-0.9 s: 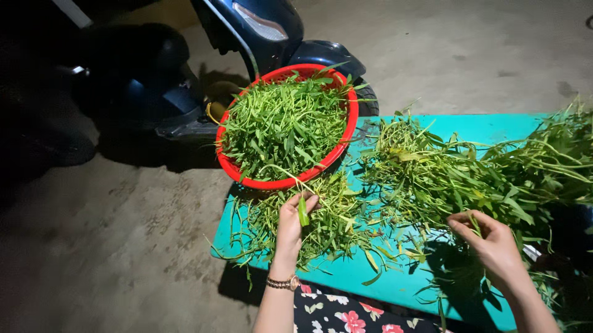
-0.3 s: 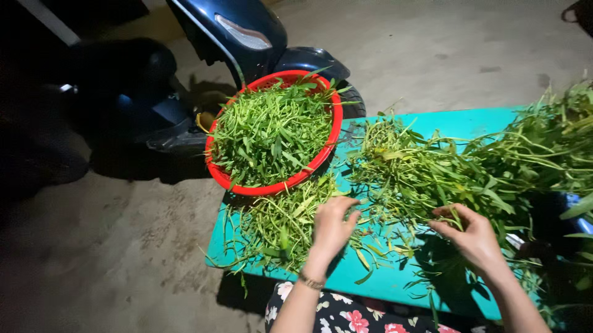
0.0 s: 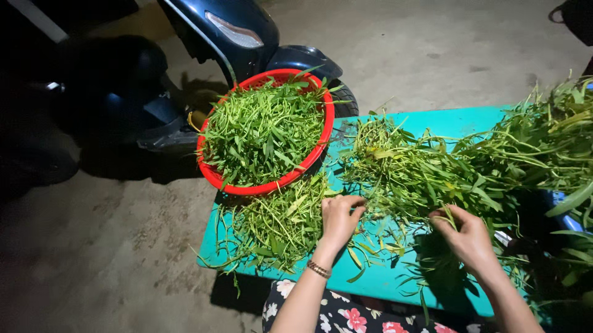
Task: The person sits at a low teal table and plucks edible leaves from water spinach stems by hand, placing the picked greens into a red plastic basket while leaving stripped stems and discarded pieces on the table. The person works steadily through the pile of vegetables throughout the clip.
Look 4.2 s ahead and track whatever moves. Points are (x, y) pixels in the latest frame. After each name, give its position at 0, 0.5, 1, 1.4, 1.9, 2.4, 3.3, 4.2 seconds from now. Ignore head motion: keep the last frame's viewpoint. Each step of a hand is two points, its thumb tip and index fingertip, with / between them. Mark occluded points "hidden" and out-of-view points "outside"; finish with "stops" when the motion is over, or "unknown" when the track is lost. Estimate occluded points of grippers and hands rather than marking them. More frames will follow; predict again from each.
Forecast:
handful of water spinach leaves: (447, 239) (438, 240) (426, 236) (422, 235) (420, 236) (395, 246) (430, 255) (428, 237)
leafy water spinach sprig: (382, 207) (372, 208) (352, 214) (336, 220) (346, 223) (365, 226) (345, 223) (336, 215)
left hand: (365, 208)/(364, 201) (339, 205)/(339, 200) (303, 209)/(305, 202) (300, 217)/(287, 200) (328, 224)/(319, 224) (353, 231)/(354, 230) (335, 223)/(336, 221) (328, 217)/(325, 211)
right hand: (431, 217)/(428, 210) (417, 221)/(411, 217) (408, 227)/(408, 210) (407, 227)/(411, 214) (408, 228)/(408, 218) (378, 242)/(373, 226) (424, 212)/(417, 213) (413, 209)/(402, 205)

